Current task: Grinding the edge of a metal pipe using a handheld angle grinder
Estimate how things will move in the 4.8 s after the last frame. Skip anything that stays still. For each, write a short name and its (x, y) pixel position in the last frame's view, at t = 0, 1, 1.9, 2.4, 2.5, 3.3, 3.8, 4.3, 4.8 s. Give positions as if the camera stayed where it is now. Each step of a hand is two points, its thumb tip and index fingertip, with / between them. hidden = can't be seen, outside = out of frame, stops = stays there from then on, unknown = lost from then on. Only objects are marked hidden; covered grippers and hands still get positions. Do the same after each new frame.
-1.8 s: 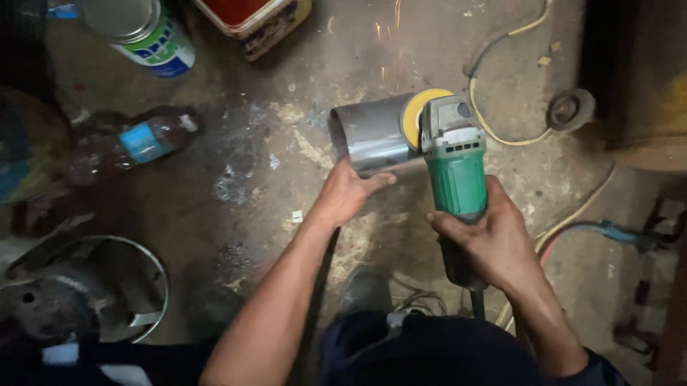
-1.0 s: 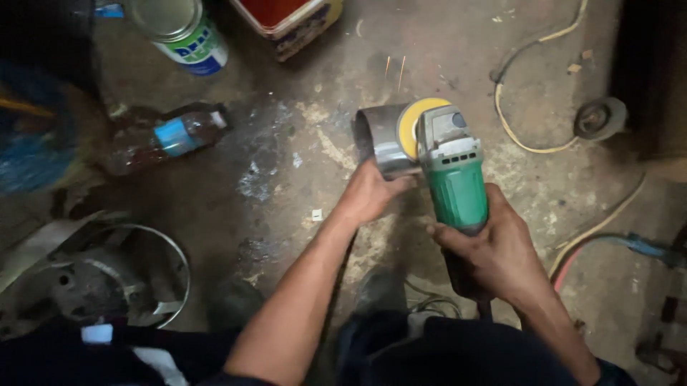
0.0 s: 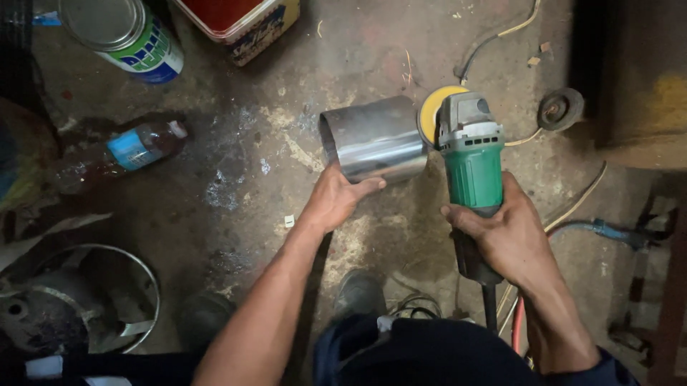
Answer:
green angle grinder with yellow disc: (473, 174) (399, 189) (480, 171) (454, 173) (444, 175) (408, 184) (490, 173) (472, 169) (420, 181)
short shiny metal pipe: (374, 139) (360, 144) (375, 138) (369, 140) (366, 140) (356, 146) (374, 140) (372, 140) (361, 145)
left hand: (372, 195)/(364, 172) (381, 185)/(376, 165) (386, 184)/(359, 191) (382, 181)/(370, 162) (383, 183)/(369, 167) (381, 185)/(382, 160) (384, 182)/(371, 155) (385, 182)/(367, 161) (383, 186)/(375, 157)
right hand: (432, 214)/(465, 195) (376, 236)/(411, 201) (453, 206)/(478, 189) (429, 210)/(455, 190) (420, 212)/(448, 194) (394, 226)/(418, 205) (462, 206)/(489, 188) (445, 204)/(470, 186) (402, 223)/(428, 202)

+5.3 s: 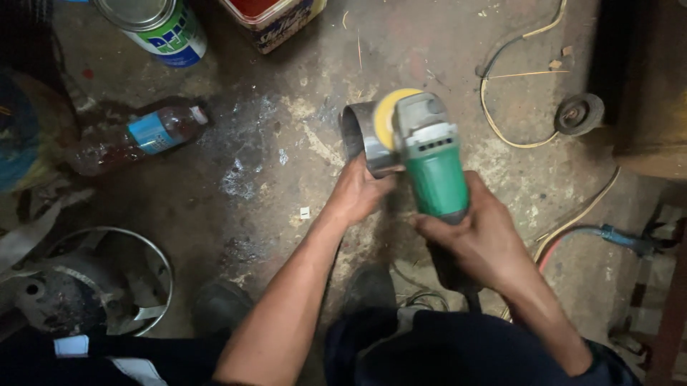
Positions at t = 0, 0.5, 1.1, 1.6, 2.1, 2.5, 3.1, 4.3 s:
green angle grinder with yellow disc: (436, 178) (537, 190) (513, 218) (499, 198) (492, 188) (460, 193) (427, 199) (467, 190)
short shiny metal pipe: (383, 138) (403, 131) (403, 133) (400, 131) (398, 132) (393, 134) stops
left hand: (400, 181)/(404, 156) (419, 165)/(408, 136) (412, 172)/(406, 157) (408, 173)/(405, 167) (408, 179)/(399, 151) (407, 181)/(401, 153) (397, 179)/(402, 153) (409, 179)/(399, 148)
right hand: (418, 220)/(442, 195) (503, 215)/(523, 212) (481, 241)/(494, 237) (467, 224)/(489, 212) (446, 220)/(479, 205) (425, 229)/(463, 206) (403, 236)/(433, 220) (438, 222)/(464, 206)

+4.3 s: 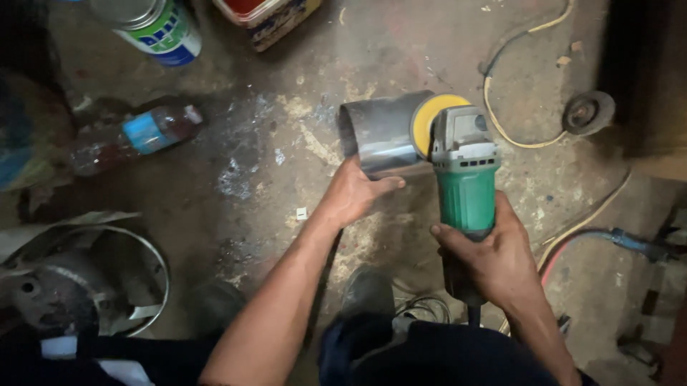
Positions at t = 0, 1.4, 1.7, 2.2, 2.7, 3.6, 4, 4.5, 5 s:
green angle grinder with yellow disc: (467, 193) (503, 190) (487, 190) (501, 189) (500, 186) (515, 184) (498, 179) (502, 179) (505, 176)
left hand: (406, 181)/(397, 149) (407, 180)/(389, 154) (406, 180)/(391, 152) (404, 181)/(391, 149) (407, 180)/(380, 149) (405, 180)/(394, 154) (406, 180)/(396, 151) (406, 179)/(382, 153) (408, 181)/(376, 151)
right hand: (435, 226)/(463, 210) (473, 219)/(497, 204) (458, 222)/(485, 204) (469, 218)/(494, 203) (469, 216)/(494, 200) (483, 215)/(511, 205) (467, 211)/(493, 197) (470, 215)/(495, 188) (472, 207)/(498, 190)

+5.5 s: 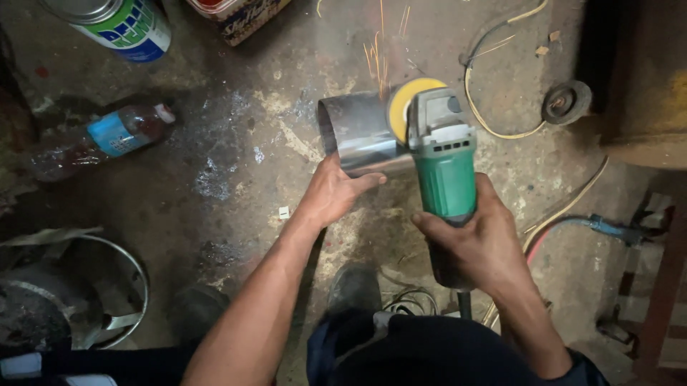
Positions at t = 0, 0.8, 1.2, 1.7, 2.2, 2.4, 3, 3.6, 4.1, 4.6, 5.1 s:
green angle grinder with yellow disc: (445, 178) (439, 193) (403, 202) (434, 198) (421, 197) (406, 197) (444, 189) (397, 195) (459, 181) (414, 190) (442, 182)
left hand: (384, 176)/(373, 148) (385, 180)/(380, 148) (371, 179)/(380, 172) (383, 181)/(376, 149) (382, 179)/(377, 152) (369, 182)/(380, 168) (381, 179)/(372, 156) (371, 181)/(379, 169) (382, 178)/(371, 152) (382, 182)/(383, 159) (383, 180)/(380, 154)
right hand: (417, 217)/(449, 196) (412, 233)/(443, 212) (378, 242)/(410, 219) (405, 234)/(433, 215) (395, 235)/(426, 212) (381, 238)/(414, 219) (414, 228)/(443, 208) (377, 238)/(411, 218) (429, 215)/(457, 201) (393, 232)/(422, 208) (416, 221)/(442, 196)

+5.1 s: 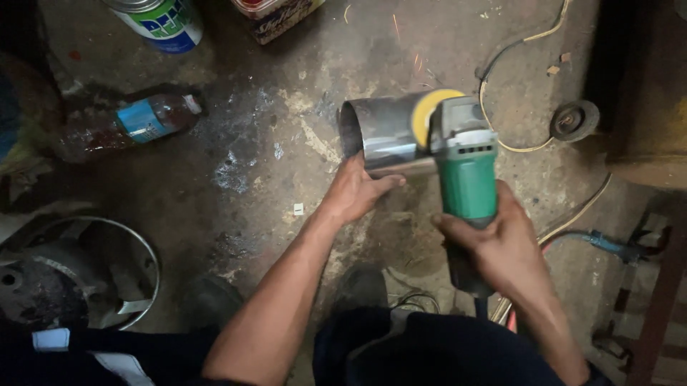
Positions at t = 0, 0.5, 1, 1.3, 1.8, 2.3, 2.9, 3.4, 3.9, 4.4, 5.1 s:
green angle grinder with yellow disc: (466, 182) (488, 179) (421, 188) (474, 180) (521, 177) (510, 174) (452, 182) (481, 181) (513, 197) (623, 195) outside
short shiny metal pipe: (389, 135) (393, 133) (389, 132) (394, 133) (401, 129) (397, 131) (386, 135) (397, 132) (399, 133) (401, 141) (401, 141)
left hand: (404, 179)/(402, 154) (403, 178)/(395, 153) (378, 184)/(390, 170) (407, 178)/(398, 151) (416, 169)/(403, 148) (409, 172)/(358, 150) (407, 176)/(404, 149) (412, 174)/(398, 147) (410, 175)/(401, 154) (309, 213)/(290, 214) outside
right hand: (440, 218)/(464, 196) (457, 210)/(482, 192) (401, 231)/(432, 213) (449, 217)/(474, 199) (491, 210)/(515, 195) (480, 205)/(505, 191) (426, 220)/(455, 199) (457, 217)/(481, 199) (480, 225)/(500, 215) (573, 224)/(592, 215) (648, 190)/(651, 187)

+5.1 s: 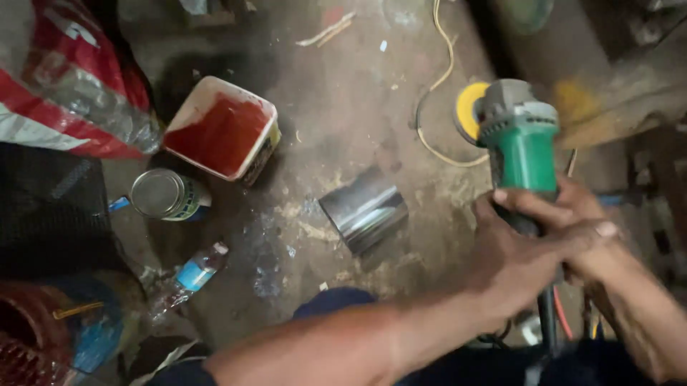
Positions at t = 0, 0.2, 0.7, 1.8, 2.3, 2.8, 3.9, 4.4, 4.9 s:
green angle grinder with yellow disc: (522, 159) (471, 165) (470, 178) (467, 205) (478, 229) (463, 223) (429, 235) (406, 241) (440, 226)
short shiny metal pipe: (364, 212) (364, 212) (364, 212) (372, 198) stops
left hand: (598, 225)/(522, 207) (550, 203)/(488, 197) (491, 222)/(472, 222) (380, 227)/(356, 217) (381, 217)/(375, 206) (383, 224)/(379, 216) (379, 229)/(376, 215) (376, 234)/(370, 219) (375, 232)/(368, 217)
right hand: (500, 189)/(509, 182) (457, 200)/(473, 207) (453, 206)/(460, 214) (449, 232)/(461, 231) (459, 271)/(481, 259) (441, 258)/(463, 244) (412, 271)/(434, 249) (395, 279)/(419, 251) (422, 260)/(446, 241)

